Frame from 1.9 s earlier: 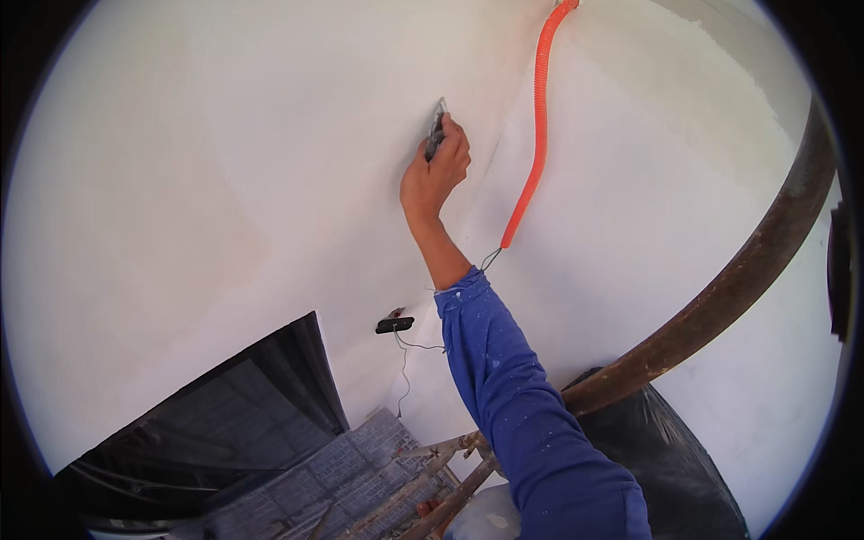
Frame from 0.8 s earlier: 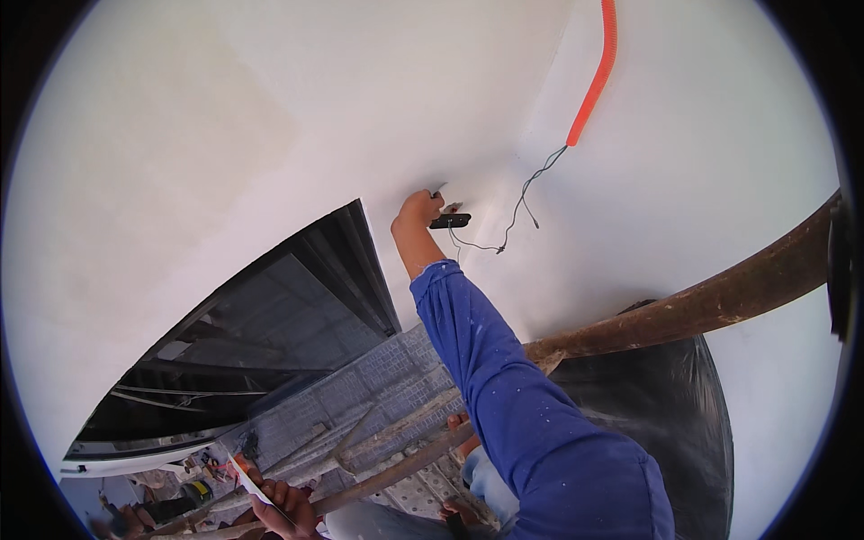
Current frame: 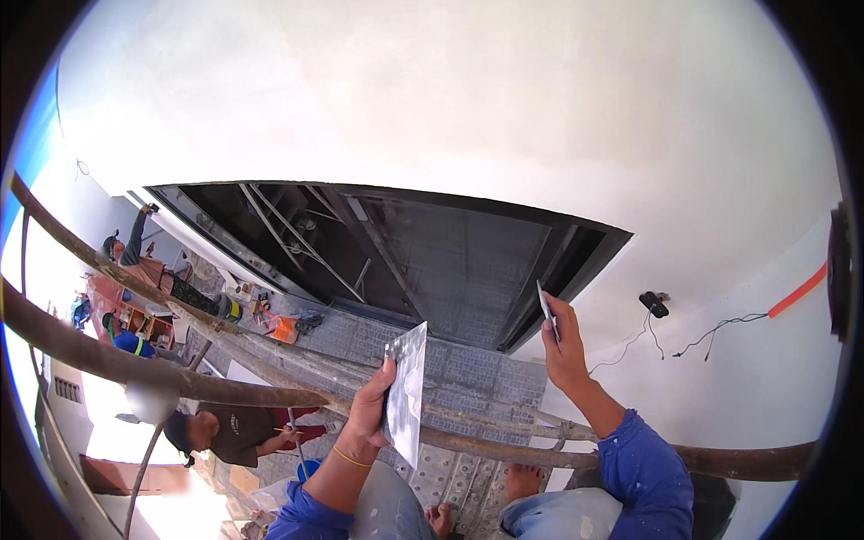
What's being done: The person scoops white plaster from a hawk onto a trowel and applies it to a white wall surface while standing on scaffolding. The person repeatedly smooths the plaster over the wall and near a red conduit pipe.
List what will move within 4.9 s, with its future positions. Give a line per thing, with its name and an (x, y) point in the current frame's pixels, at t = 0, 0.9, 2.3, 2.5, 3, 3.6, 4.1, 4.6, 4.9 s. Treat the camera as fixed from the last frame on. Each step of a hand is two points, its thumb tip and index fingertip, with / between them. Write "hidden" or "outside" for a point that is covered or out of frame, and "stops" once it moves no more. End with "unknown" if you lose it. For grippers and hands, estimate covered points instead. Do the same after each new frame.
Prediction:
small metal putty scraper: (547, 309) (603, 349) outside outside outside hidden hidden hidden hidden
wide metal plaster blade (hawk): (406, 391) outside hidden hidden hidden hidden hidden hidden hidden
left hand: (379, 356)/(411, 374) outside/(339, 538) unknown
right hand: (543, 320)/(543, 293) (597, 362)/(588, 331) outside outside outside unknown

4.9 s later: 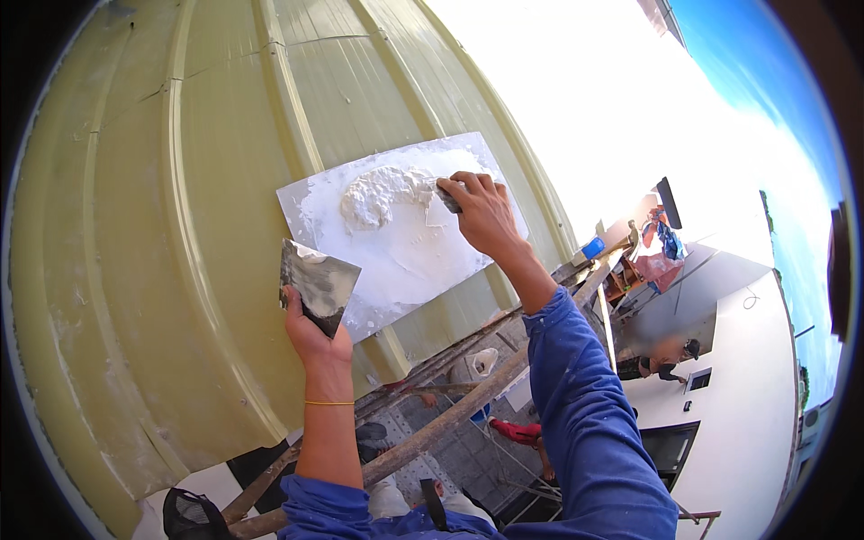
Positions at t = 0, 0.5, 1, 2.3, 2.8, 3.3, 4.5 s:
small metal putty scraper: (440, 196) (424, 202) (437, 221) (446, 202) (445, 229) (465, 199) (555, 330)
wide metal plaster blade (hawk): (317, 285) (317, 284) (314, 283) (322, 278) (330, 278) (358, 277) (459, 341)
left hand: (287, 283)/(296, 264) (284, 284)/(297, 265) (286, 282)/(294, 265) (283, 276)/(299, 260) (290, 273)/(307, 258) (320, 265)/(330, 256) (418, 309)/(449, 296)
right hand: (460, 210)/(441, 190) (455, 214)/(427, 202) (460, 219)/(437, 210) (464, 209)/(444, 196) (464, 227)/(443, 221) (469, 209)/(463, 187) (553, 348)/(549, 317)

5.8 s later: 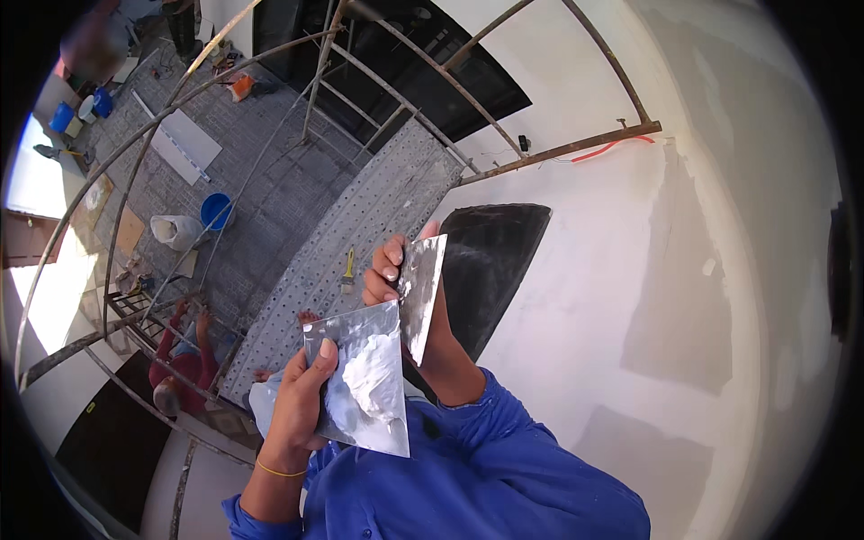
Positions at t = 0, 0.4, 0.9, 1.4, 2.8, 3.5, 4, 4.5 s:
small metal putty scraper: (421, 293) (429, 355) (524, 272) (512, 161) (503, 117) (525, 119) (530, 81) (543, 76)
wide metal plaster blade (hawk): (359, 378) (365, 292) (334, 212) (428, 94) (489, 60) (515, 70) (518, 62) (505, 48)
left hand: (289, 348)/(314, 347) (339, 256)/(359, 263) (312, 174)/(325, 180) (421, 70)/(425, 80) (492, 49)/(491, 49) (515, 58)/(519, 63) (517, 52)/(517, 57) (501, 38)/(500, 39)
right hand: (423, 232)/(385, 261) (423, 308)/(421, 328) (525, 248)/(510, 261) (514, 146)/(497, 155) (503, 107)/(499, 118) (530, 116)/(526, 118) (530, 93)/(525, 79) (547, 83)/(543, 72)

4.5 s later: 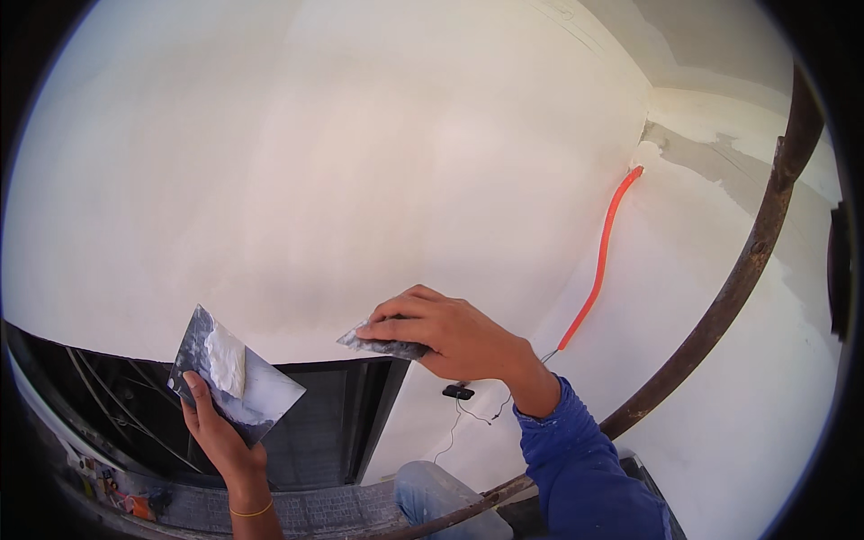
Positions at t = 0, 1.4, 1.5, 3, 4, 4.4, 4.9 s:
small metal putty scraper: (385, 342) (418, 321) (420, 327) (415, 266) (392, 386) (404, 409) (513, 179)
wide metal plaster blade (hawk): (232, 377) (241, 390) (242, 390) (300, 404) (316, 412) (308, 412) (289, 401)
left hand: (188, 372)/(203, 362) (203, 372)/(219, 365) (203, 373)/(221, 366) (268, 378)/(291, 375) (282, 378)/(314, 377) (275, 376)/(295, 382) (249, 370)/(269, 372)
right hand: (414, 345)/(372, 334) (426, 332)/(403, 309) (428, 337)/(405, 316) (426, 289)/(402, 257) (408, 410)/(370, 393) (435, 423)/(371, 438) (524, 203)/(504, 171)

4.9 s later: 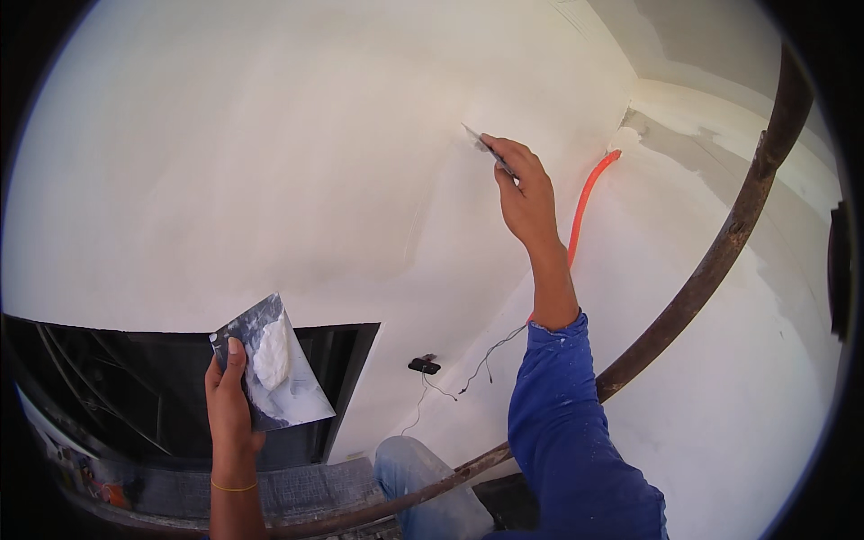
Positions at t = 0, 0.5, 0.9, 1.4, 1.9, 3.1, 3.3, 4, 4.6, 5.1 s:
small metal putty scraper: (490, 151) (497, 89) (447, 200) (426, 299) (355, 348) (414, 307) (376, 339) (361, 359) (520, 151) (527, 109)
wide metal plaster blade (hawk): (270, 366) (269, 367) (267, 370) (272, 371) (292, 377) (287, 372) (301, 374) (279, 374) (265, 367) (264, 368)
left hand: (231, 336)/(250, 338) (235, 338)/(252, 340) (231, 340)/(247, 343) (238, 344)/(257, 346) (264, 348)/(291, 345) (257, 347)/(281, 347) (268, 347)/(296, 349) (250, 337)/(266, 346) (225, 334)/(244, 338) (229, 337)/(248, 341)
right hand: (500, 174)/(482, 143) (509, 111)/(497, 82) (456, 225)/(439, 185) (433, 314)/(414, 289) (382, 365)/(335, 355) (420, 324)/(403, 296) (381, 363)/(364, 336) (385, 371)/(334, 386) (522, 166)/(511, 139) (537, 127)/(526, 102)

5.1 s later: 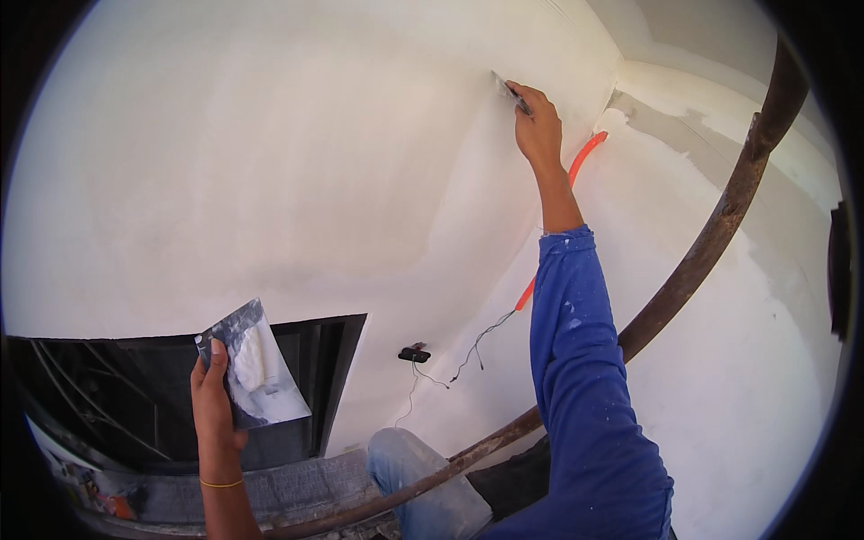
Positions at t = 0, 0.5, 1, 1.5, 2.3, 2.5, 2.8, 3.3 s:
small metal putty scraper: (509, 92) (455, 206) (385, 300) (329, 342) (451, 183) (418, 259) (392, 304) (326, 383)
wide metal plaster blade (hawk): (251, 367) (249, 369) (252, 371) (262, 373) (257, 374) (258, 376) (263, 376) (280, 370)
left hand: (214, 338)/(234, 341) (213, 341)/(231, 344) (219, 343)/(239, 344) (236, 345)/(261, 343) (229, 347)/(253, 347) (231, 350)/(254, 347) (237, 351)/(259, 351) (245, 347)/(275, 343)
right hand: (520, 110)/(508, 85) (455, 232)/(451, 191) (383, 317)/(387, 286) (357, 360)/(310, 346) (467, 202)/(446, 172) (429, 276)/(411, 247) (400, 321)/(387, 291) (326, 408)/(302, 397)

